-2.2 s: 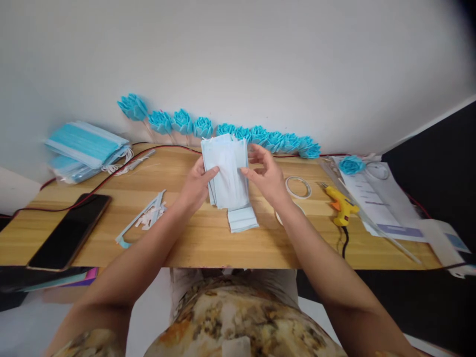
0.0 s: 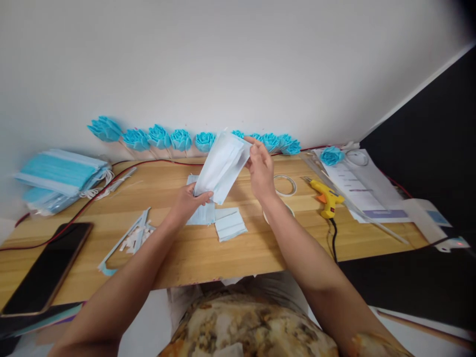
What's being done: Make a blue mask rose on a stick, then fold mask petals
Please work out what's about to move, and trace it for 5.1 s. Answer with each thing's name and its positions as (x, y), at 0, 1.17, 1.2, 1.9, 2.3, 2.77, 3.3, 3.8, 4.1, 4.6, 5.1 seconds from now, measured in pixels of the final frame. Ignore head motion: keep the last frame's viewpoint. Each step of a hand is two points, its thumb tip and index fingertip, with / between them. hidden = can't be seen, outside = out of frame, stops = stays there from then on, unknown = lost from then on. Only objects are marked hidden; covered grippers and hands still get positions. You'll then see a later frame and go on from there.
stack of light blue trimmed masks: (222, 168) (238, 151) (236, 153) (201, 185) (204, 185) (208, 189) (203, 189) (202, 181) (200, 180) (199, 176) (199, 175)
light blue trimmed mask sheet: (201, 204) (198, 199) (198, 198) (219, 183) (220, 181) hidden hidden hidden hidden hidden hidden
left hand: (214, 192)/(206, 199) (196, 190)/(186, 192) (196, 192)/(188, 192) (194, 173)/(192, 166) (199, 179)/(194, 166) (204, 185)/(201, 174) (201, 181)/(197, 170) (197, 176)/(189, 172) (200, 181)/(191, 169) (201, 182)/(193, 170) (203, 182)/(198, 177)
right hand: (250, 145)/(244, 143) (241, 150)/(239, 149) (240, 151)/(238, 149) (209, 179)/(207, 180) (211, 178)/(211, 182) (225, 170)/(213, 172) (221, 167)/(213, 158) (221, 165)/(218, 160) (211, 172)/(213, 151) (208, 179)/(205, 173) (207, 184)/(206, 183)

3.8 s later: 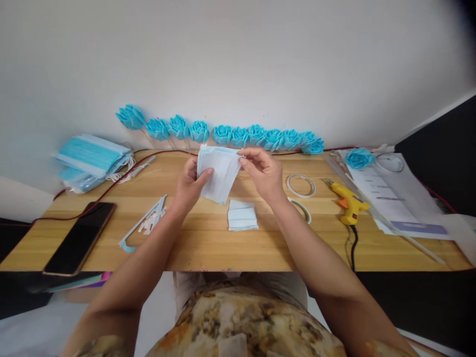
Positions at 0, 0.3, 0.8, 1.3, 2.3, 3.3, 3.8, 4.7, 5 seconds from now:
stack of light blue trimmed masks: (219, 174) (216, 173) (215, 169) (215, 168) (221, 176) (218, 165) (216, 165) (223, 170) (227, 167)
left hand: (214, 168)/(207, 163) (217, 174)/(208, 161) (217, 174)/(210, 163) (219, 174)/(214, 169) (220, 177)/(215, 174) (218, 175)/(216, 169) (219, 175)/(217, 170) stops
right hand: (240, 158)/(237, 154) (229, 165)/(232, 144) (225, 172)/(221, 166) (222, 177)/(222, 176) (244, 154)/(242, 156) (224, 177)/(221, 170) (222, 174)/(221, 163) (235, 162)/(234, 159) (250, 150)/(249, 157)

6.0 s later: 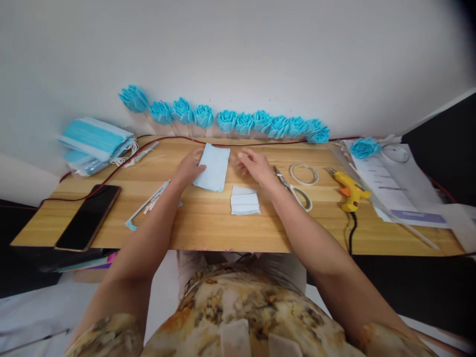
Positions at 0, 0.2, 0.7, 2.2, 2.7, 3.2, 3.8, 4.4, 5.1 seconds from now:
small folded mask pieces: (245, 200) (245, 200) (245, 200) (245, 200) (245, 200) (245, 200) (256, 200) (255, 199) (254, 193)
white-handled scissors: (293, 190) (293, 190) (293, 190) (290, 188) (304, 185) stops
right hand: (237, 155)/(236, 150) (239, 151)/(236, 143) (305, 187)/(296, 183) (294, 199)/(293, 187) (270, 198)/(265, 187) (250, 201)/(249, 190) (262, 196)/(260, 188) (262, 194)/(257, 181) (263, 189)/(267, 195)

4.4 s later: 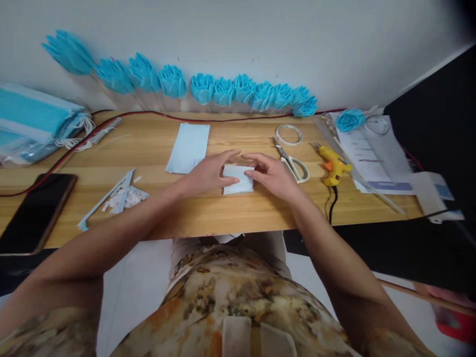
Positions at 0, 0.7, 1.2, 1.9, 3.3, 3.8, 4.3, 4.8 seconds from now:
small folded mask pieces: (238, 178) (236, 171) (239, 170) (237, 168) (239, 170) (234, 161) (237, 165) (235, 167)
left hand: (235, 180)/(239, 152) (232, 165)/(234, 154) (232, 164)/(233, 153) (226, 159)/(229, 149) (234, 163)/(236, 152) (226, 155)/(229, 146) (226, 150)/(235, 146) (231, 166)/(234, 144)
right hand: (245, 173)/(239, 158) (246, 167)/(250, 173) (251, 164)/(248, 165) (254, 168)/(255, 169) (252, 164)/(252, 165) (260, 163)/(256, 165) (250, 157)/(247, 158) (243, 160)/(243, 145)

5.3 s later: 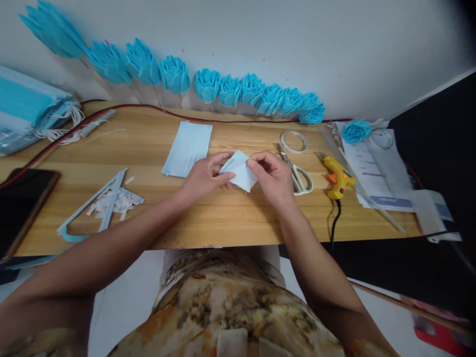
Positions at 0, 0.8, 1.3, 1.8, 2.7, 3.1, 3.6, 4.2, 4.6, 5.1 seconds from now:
small folded mask pieces: (239, 171) (236, 175) (227, 165) (237, 171) (238, 173) (233, 167) (232, 168) (232, 169) (234, 173) (234, 174)
left hand: (239, 176)/(237, 155) (235, 166)/(229, 172) (226, 154)/(221, 160) (240, 173)/(233, 172) (234, 162)/(227, 173) (229, 157)/(224, 169) (232, 158)/(228, 162) (233, 159)/(228, 164) (235, 163)/(229, 168) (235, 165)/(232, 168)
right hand: (247, 161)/(248, 167) (233, 176)/(234, 161) (231, 178)/(231, 165) (239, 168)/(242, 174) (242, 166)/(244, 173) (246, 164)/(248, 175) (242, 168)/(243, 170) (243, 167)/(246, 170) (249, 160)/(247, 170) (248, 162)/(248, 170)

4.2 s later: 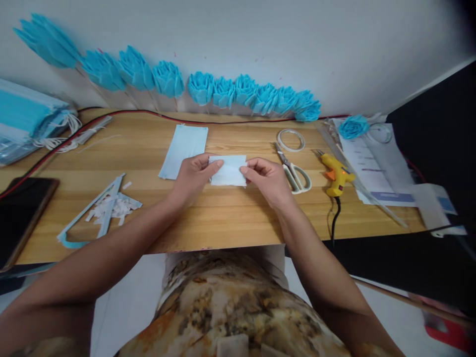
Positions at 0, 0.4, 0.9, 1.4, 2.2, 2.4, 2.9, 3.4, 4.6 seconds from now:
left hand: (228, 160)/(224, 165) (230, 164)/(226, 169) (231, 166)/(228, 170) (230, 166)/(228, 169) (229, 166)/(227, 170) (228, 165)/(226, 168) (224, 158)/(220, 170) (229, 173)/(229, 154) (209, 155)/(212, 140)
right hand: (239, 168)/(242, 171) (244, 161)/(243, 170) (244, 162)/(244, 171) (250, 156)/(249, 173) (243, 162)/(245, 172) (248, 158)/(248, 173) (239, 167)/(243, 173) (237, 169)/(240, 171) (243, 163)/(242, 163)

